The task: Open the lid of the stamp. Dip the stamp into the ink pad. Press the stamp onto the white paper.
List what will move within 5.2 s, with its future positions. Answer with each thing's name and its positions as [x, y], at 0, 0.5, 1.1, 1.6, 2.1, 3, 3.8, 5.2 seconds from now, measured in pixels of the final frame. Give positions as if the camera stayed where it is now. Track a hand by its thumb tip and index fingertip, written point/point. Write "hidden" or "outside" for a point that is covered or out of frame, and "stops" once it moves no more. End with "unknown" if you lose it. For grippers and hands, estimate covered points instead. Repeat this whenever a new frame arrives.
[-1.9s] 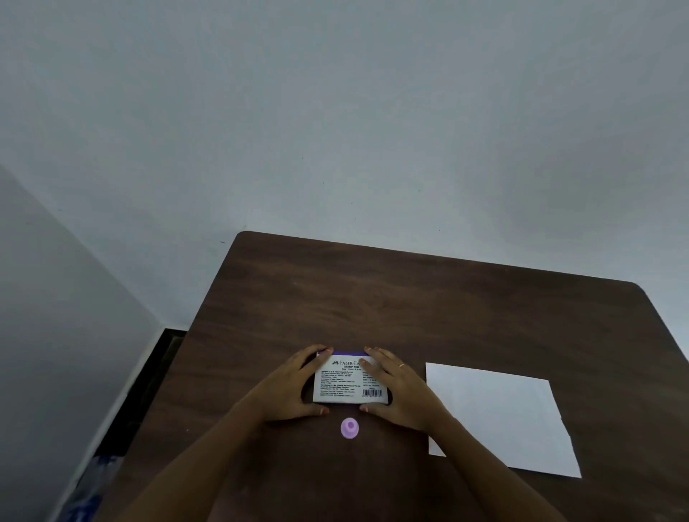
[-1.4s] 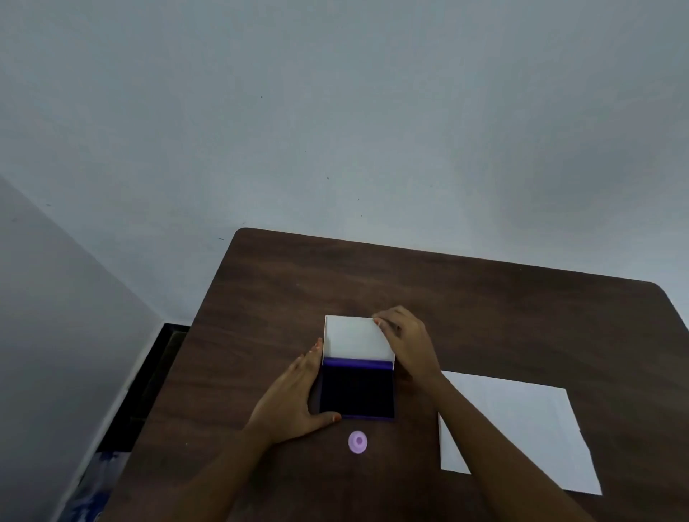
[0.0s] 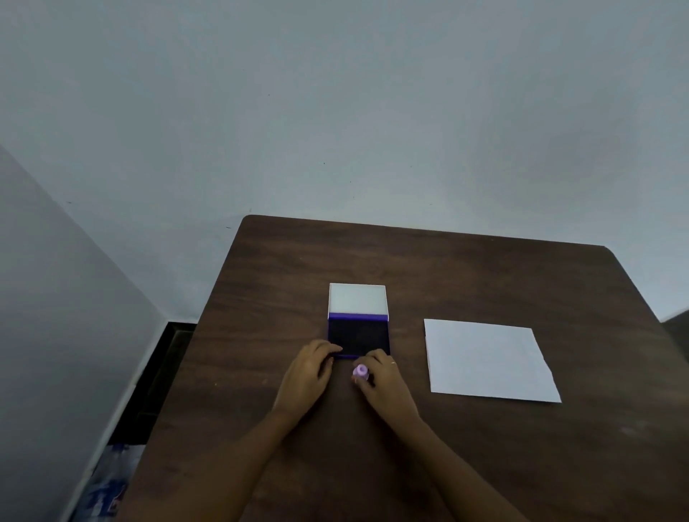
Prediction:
small lilac stamp: [361, 371] [377, 348] [399, 327] [392, 319] [342, 325] [344, 326] [445, 301] [436, 327]
stamp cap with yellow smiley: hidden [364, 349] [361, 376] [358, 384] stops
left hand: [330, 359]/[338, 344] [366, 357]/[365, 339] [366, 381]/[369, 365] [363, 375]/[357, 348] [341, 358]/[319, 315] [344, 356]/[323, 315] [416, 337]/[411, 312] [450, 382]/[424, 340]
right hand: [354, 371]/[355, 363] [368, 351]/[370, 345] [399, 332]/[392, 322] [396, 318]/[391, 312] [340, 325]/[343, 322] [339, 326]/[345, 321] [444, 304]/[437, 303] [433, 323]/[434, 327]

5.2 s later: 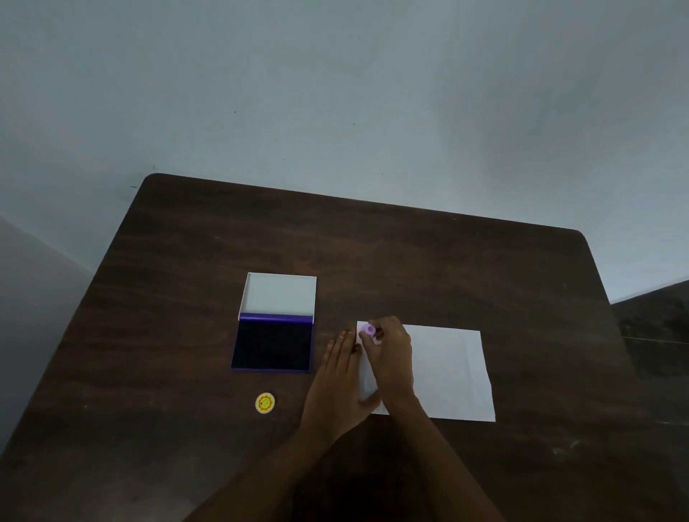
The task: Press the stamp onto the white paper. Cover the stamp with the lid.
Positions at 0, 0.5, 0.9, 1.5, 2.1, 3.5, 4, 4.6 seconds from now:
small lilac stamp: [370, 330] [371, 331] [370, 331] [379, 326] [406, 325] [339, 371] [303, 393] [265, 403]
stamp cap with yellow smiley: [265, 403] [265, 403] [265, 403] [265, 403] [265, 403] [268, 400] [262, 378] [252, 396]
left hand: [377, 396]/[355, 345] [381, 394]/[356, 342] [379, 391]/[357, 341] [394, 391]/[363, 329] [391, 385]/[360, 333] [278, 410]/[272, 368] [261, 388]/[260, 379] [241, 406]/[249, 395]
right hand: [365, 327]/[370, 328] [367, 329]/[373, 326] [368, 331]/[376, 326] [370, 322]/[377, 327] [409, 327]/[400, 331] [339, 378]/[333, 365] [306, 397]/[303, 382] [266, 398]/[275, 383]

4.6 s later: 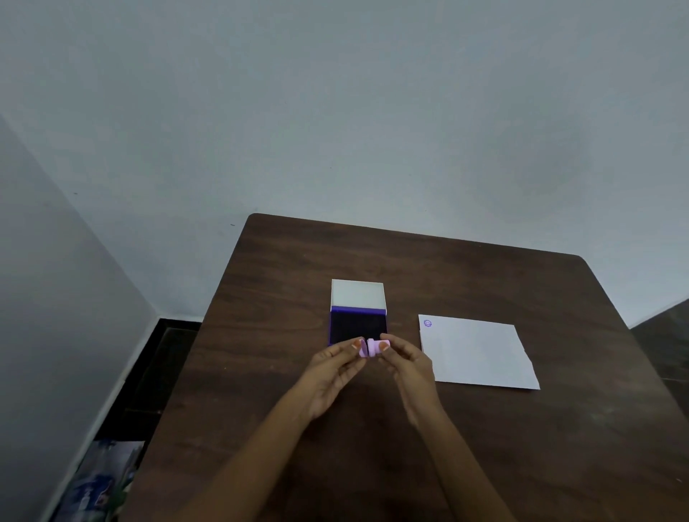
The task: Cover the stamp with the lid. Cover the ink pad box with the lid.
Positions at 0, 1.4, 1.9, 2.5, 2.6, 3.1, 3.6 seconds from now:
white hinged ink pad lid: [358, 294] [358, 294] [358, 294] [360, 293] [360, 291] [363, 299] [361, 323]
small lilac stamp: [377, 348] [360, 366] stops
left hand: [360, 349]/[366, 341] [316, 353]/[317, 344] [324, 307]/[316, 295] [343, 294]/[329, 281] [339, 289]/[326, 277] [337, 298]/[332, 286] [332, 337]/[334, 326]
right hand: [377, 344]/[379, 338] [356, 368]/[356, 363] [389, 309]/[398, 304] [377, 292]/[384, 286] [382, 287]/[387, 281] [389, 299]/[388, 291] [387, 344]/[386, 333]

